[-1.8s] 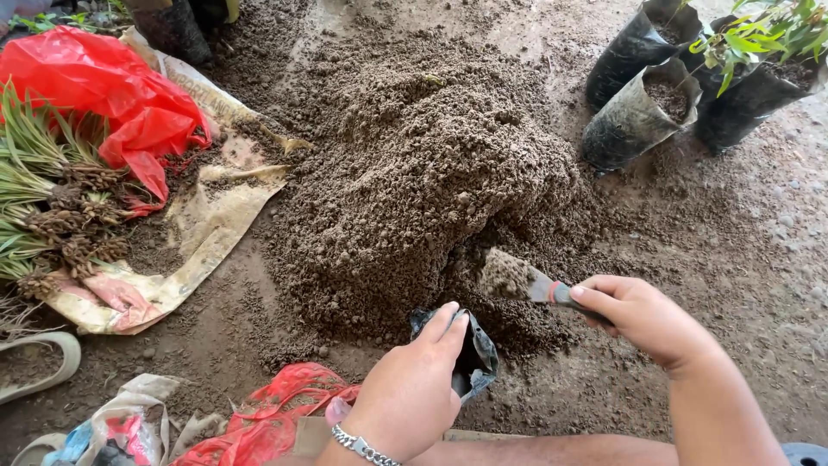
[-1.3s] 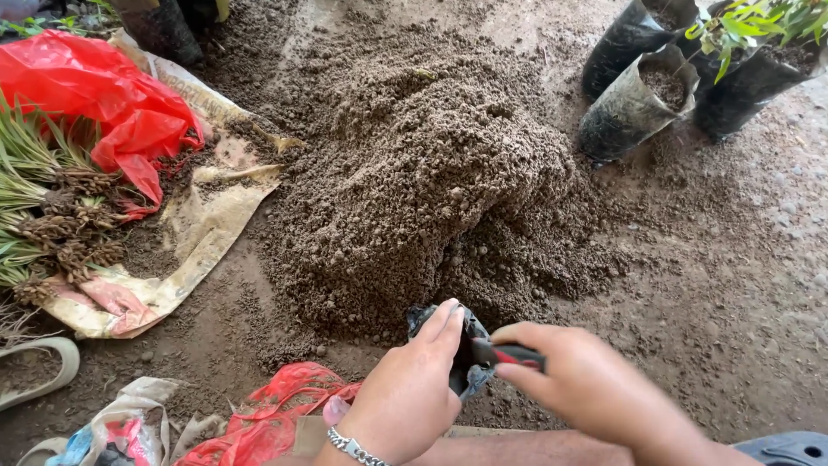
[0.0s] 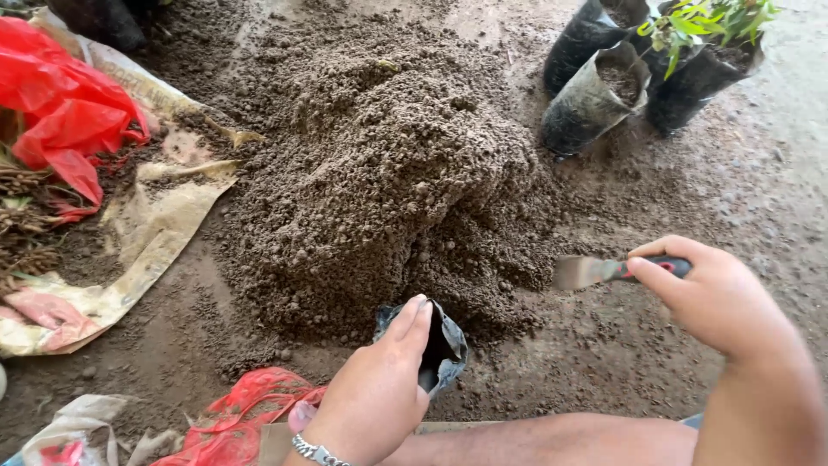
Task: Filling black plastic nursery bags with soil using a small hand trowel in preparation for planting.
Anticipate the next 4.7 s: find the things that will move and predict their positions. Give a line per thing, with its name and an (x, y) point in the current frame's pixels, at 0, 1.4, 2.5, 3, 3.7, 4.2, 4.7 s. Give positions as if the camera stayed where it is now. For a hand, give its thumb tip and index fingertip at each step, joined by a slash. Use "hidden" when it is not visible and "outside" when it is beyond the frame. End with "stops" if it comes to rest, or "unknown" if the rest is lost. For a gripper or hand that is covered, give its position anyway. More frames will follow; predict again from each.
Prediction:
small metal trowel with black and red handle: (616, 269) (554, 269) (436, 363) (435, 379) (528, 358) (514, 314) (511, 280)
open black plastic nursery bag: (437, 349) (436, 351) (420, 339) (422, 340) (426, 352) stops
right hand: (639, 272)/(634, 270) (566, 270)/(569, 276) (424, 370)/(435, 362) (428, 397)/(422, 387) (540, 384)/(529, 360) (516, 323)/(506, 320) (515, 296)/(509, 280)

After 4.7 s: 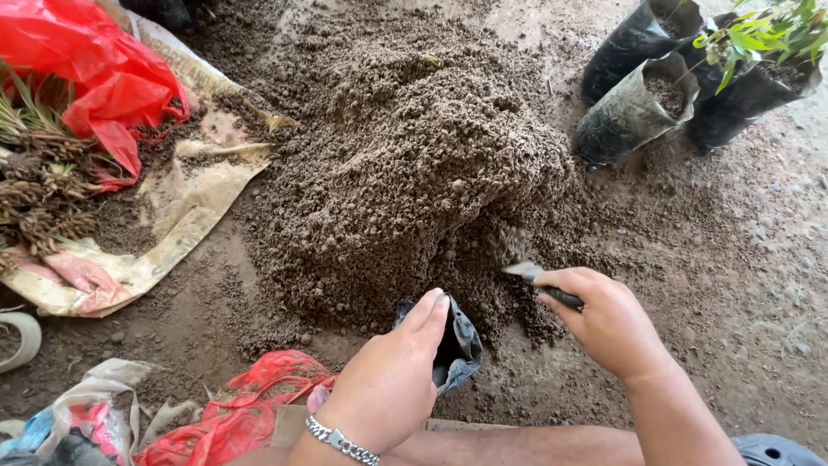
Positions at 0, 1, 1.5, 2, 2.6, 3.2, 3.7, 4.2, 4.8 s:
small metal trowel with black and red handle: (542, 281) (536, 273) (546, 330) (449, 361) (456, 360) (651, 336) (584, 360) (573, 363) (577, 354)
open black plastic nursery bag: (454, 344) (452, 345) (450, 348) (450, 322) (444, 328) (470, 365) (462, 416) (450, 464) (474, 415)
left hand: (420, 372)/(441, 300) (418, 374)/(439, 300) (420, 378)/(442, 302) (417, 379)/(443, 305) (419, 376)/(443, 306) (449, 395)/(459, 332) (440, 438)/(446, 350) outside/(422, 366) (435, 439)/(437, 354)
right hand: (546, 298)/(540, 281) (548, 281)/(548, 281) (557, 335)/(551, 337) (440, 372)/(446, 354) (441, 369)/(442, 364) (677, 330)/(664, 327) (606, 375)/(604, 368) (584, 375)/(600, 378) (594, 362)/(605, 376)

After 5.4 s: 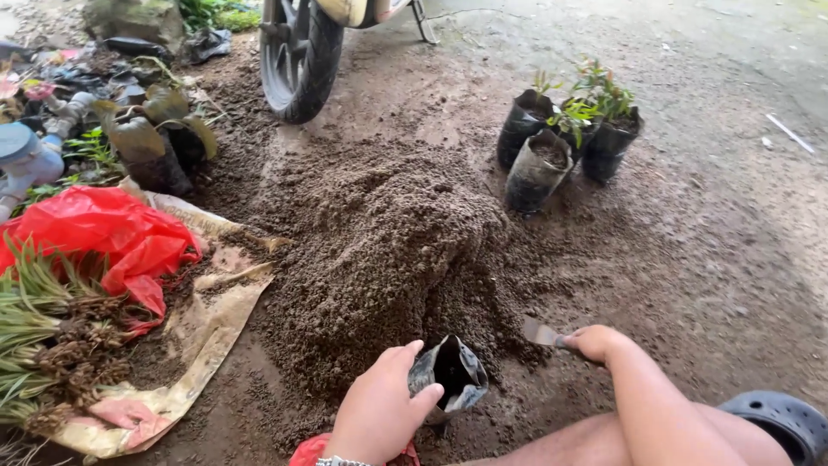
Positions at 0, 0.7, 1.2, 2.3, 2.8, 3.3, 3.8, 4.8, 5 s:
small metal trowel with black and red handle: (556, 339) (535, 331) (504, 313) (468, 352) (452, 368) (536, 283) (538, 295) (502, 290) (498, 286)
open black plastic nursery bag: (452, 378) (454, 374) (452, 372) (439, 361) (434, 359) (445, 363) stops
left hand: (431, 392)/(415, 349) (434, 369)/(420, 355) (435, 366)/(420, 359) (420, 354)/(419, 359) (420, 355)/(419, 358) (422, 355)/(422, 349) (435, 386)/(440, 365) (426, 384)/(430, 349) (425, 388)/(429, 347)
right hand: (563, 342)/(574, 347) (538, 331)/(538, 341) (512, 311)/(508, 320) (458, 359)/(460, 355) (447, 373)/(446, 369) (548, 272)/(545, 277) (550, 297)/(556, 301) (510, 289)/(514, 295) (508, 286)/(510, 291)

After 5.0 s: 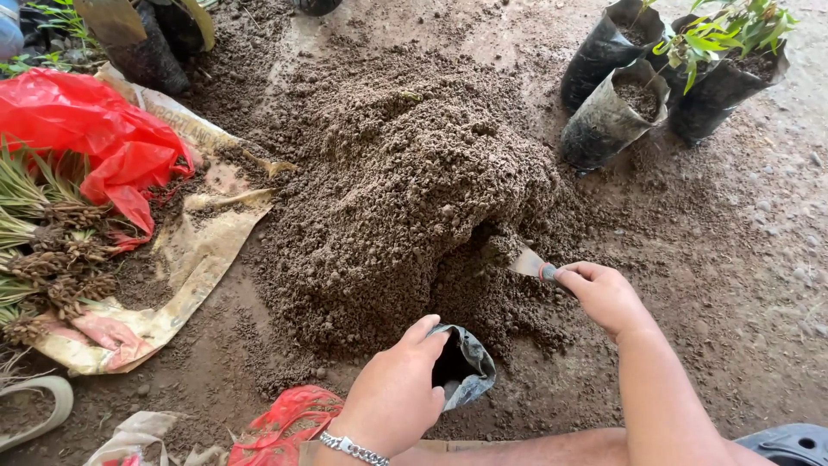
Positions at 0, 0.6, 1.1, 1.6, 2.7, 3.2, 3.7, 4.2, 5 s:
small metal trowel with black and red handle: (543, 269) (536, 310) (478, 362) (463, 389) (470, 373) (582, 261) (557, 292) (522, 296) (523, 342)
left hand: (429, 391)/(442, 338) (419, 386)/(441, 323) (426, 389)/(445, 328) (420, 392)/(442, 327) (424, 385)/(438, 323) (409, 387)/(432, 320) (414, 390)/(433, 324) (412, 388)/(435, 322) (424, 390)/(435, 323)
right hand: (558, 274)/(558, 277) (548, 309)/(543, 317) (480, 378)/(477, 364) (458, 404)/(457, 391) (466, 382)/(465, 378) (607, 277)/(600, 268) (566, 295)/(572, 298) (528, 298)/(528, 310) (534, 344)/(526, 350)

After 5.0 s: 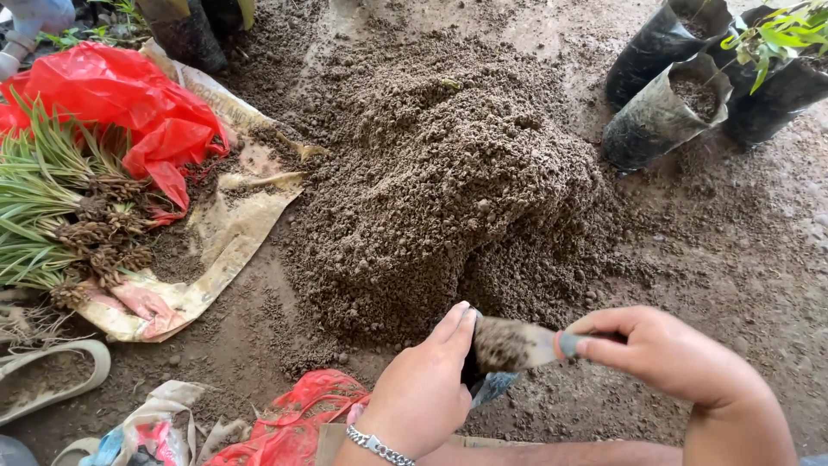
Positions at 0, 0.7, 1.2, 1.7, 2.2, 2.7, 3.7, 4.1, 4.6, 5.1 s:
small metal trowel with black and red handle: (560, 344) (498, 372) (630, 388) (675, 368) (680, 416) (635, 405) (645, 408) (655, 417) (697, 407) (621, 335)
open black plastic nursery bag: (483, 370) (478, 345) (491, 371) (471, 375) stops
left hand: (454, 384)/(469, 317) (460, 384)/(476, 318) (469, 393)/(473, 302) (328, 438)/(270, 352) outside/(288, 421) outside/(310, 452) outside outside outside outside
right hand: (573, 347)/(563, 353) (487, 389)/(483, 383) (647, 400)/(629, 383) (679, 390)/(670, 357) (673, 437)/(652, 406) (653, 429)/(634, 412) (652, 444)/(636, 410) (659, 448)/(640, 417) (689, 405)/(679, 400) (628, 356)/(630, 344)

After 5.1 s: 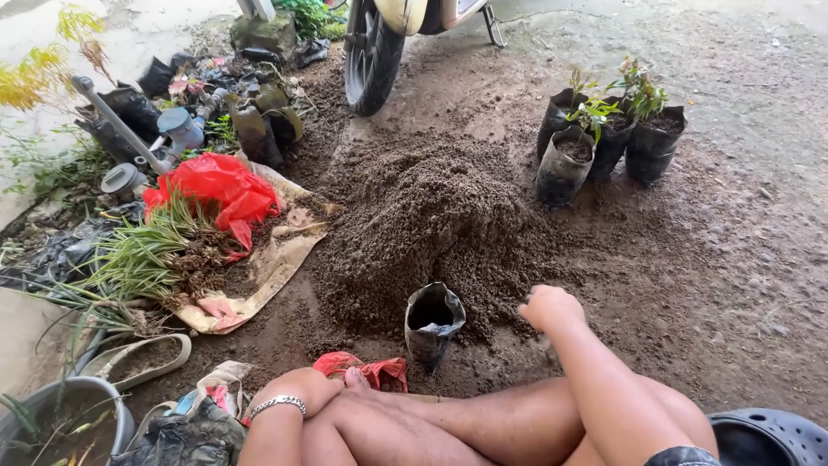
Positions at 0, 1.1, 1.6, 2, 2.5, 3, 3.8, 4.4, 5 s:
small metal trowel with black and red handle: (528, 299) (481, 341) (514, 315) (543, 316) (526, 324) (523, 308) (505, 281) (502, 289) (503, 306)
left hand: (332, 386)/(319, 403) (335, 382)/(327, 402) (335, 386)/(328, 401) (332, 387)/(325, 402) (330, 389)/(324, 405) (335, 386)/(323, 404) (328, 387)/(313, 394) (350, 380)/(309, 397) (319, 378)/(306, 389)
right hand: (532, 310)/(538, 308) (488, 344)/(486, 339) (529, 314)/(533, 309) (556, 321)/(565, 330) (531, 326)/(536, 338) (535, 307)/(536, 321) (519, 285)/(520, 293) (516, 297)/(518, 301) (503, 318)/(513, 312)

